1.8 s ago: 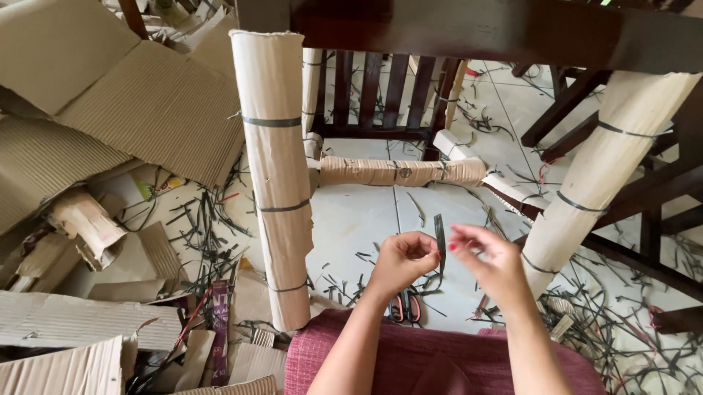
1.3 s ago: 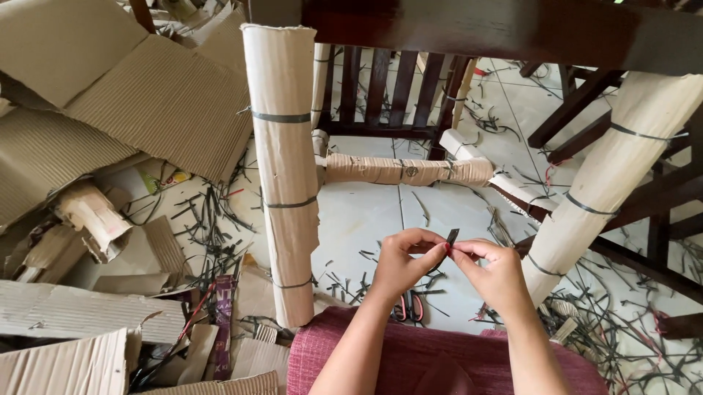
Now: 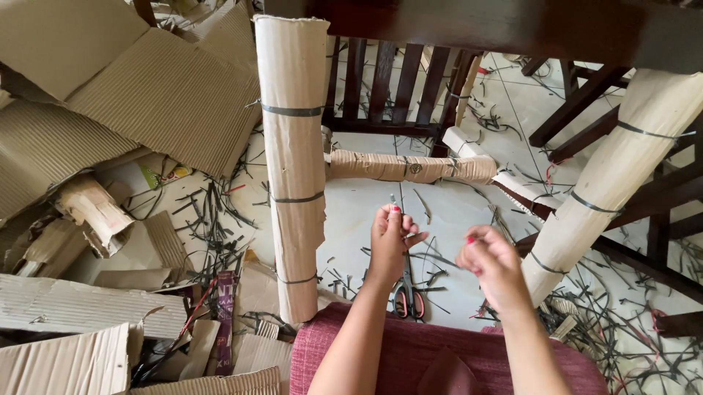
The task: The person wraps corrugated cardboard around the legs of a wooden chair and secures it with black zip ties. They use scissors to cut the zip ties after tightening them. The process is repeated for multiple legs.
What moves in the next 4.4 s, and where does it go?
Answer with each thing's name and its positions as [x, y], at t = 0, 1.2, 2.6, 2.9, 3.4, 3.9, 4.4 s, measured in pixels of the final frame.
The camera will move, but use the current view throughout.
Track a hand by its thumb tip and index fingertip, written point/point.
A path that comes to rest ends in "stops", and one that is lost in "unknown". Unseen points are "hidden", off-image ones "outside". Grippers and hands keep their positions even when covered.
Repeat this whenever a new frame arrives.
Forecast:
black plastic tie strip: [428, 256] [411, 239] [392, 163] [366, 163] [367, 175] [363, 180] [363, 181]
left hand: [395, 208]/[399, 210] [398, 206]/[404, 217] [379, 197]/[388, 189] [362, 187]/[374, 182] [363, 187]/[371, 184] [360, 180]/[359, 181] [361, 193]/[372, 188]
right hand: [474, 242]/[469, 236] [420, 250]/[414, 246] [373, 134]/[374, 131] [365, 139]/[367, 129] [360, 150]/[361, 155] [346, 155]/[353, 156] [344, 148]/[346, 155]

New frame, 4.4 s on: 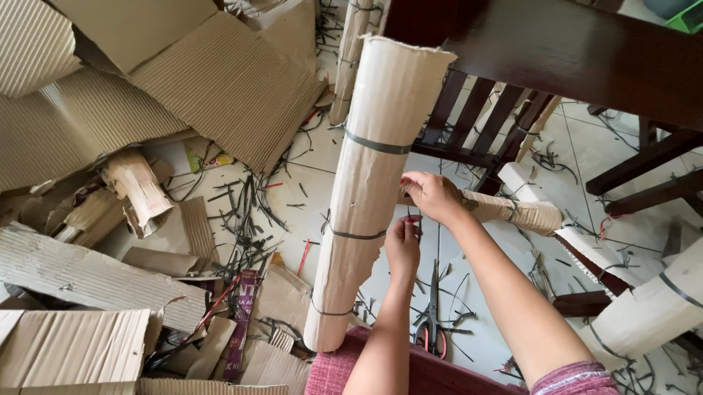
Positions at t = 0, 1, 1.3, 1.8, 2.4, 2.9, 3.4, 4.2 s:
black plastic tie strip: [411, 211] [424, 197] [427, 205] [417, 207] [418, 197] [421, 207] [423, 202] [423, 194]
left hand: [406, 221]/[418, 218] [412, 207]/[422, 202] [424, 218]/[428, 197] [416, 202]/[418, 208] [407, 194]/[398, 186] [394, 214]/[396, 198] [419, 218]/[417, 213] [423, 200]/[428, 203]
right hand: [400, 175]/[398, 180] [430, 203]/[432, 205] [429, 219]/[427, 219] [414, 215]/[414, 207] [416, 210]/[416, 207] [435, 206]/[429, 209] [428, 208]/[426, 209] [432, 184]/[433, 183]

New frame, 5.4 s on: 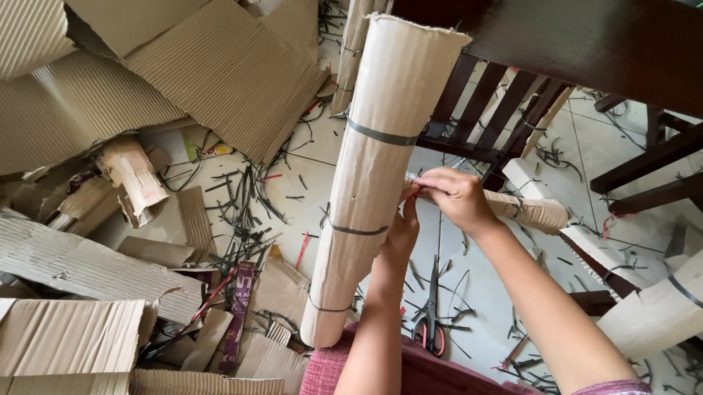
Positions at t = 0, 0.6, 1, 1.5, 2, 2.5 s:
left hand: [416, 197]/[416, 180] [421, 198]/[426, 193] [415, 201]/[418, 212] [413, 208]/[419, 221] [408, 211]/[419, 225] [421, 219]/[424, 219]
right hand: [419, 186]/[415, 185] [427, 188]/[423, 194] [430, 185]/[426, 178] [439, 171]/[439, 164] [464, 267]/[455, 265] [418, 333]/[443, 345]

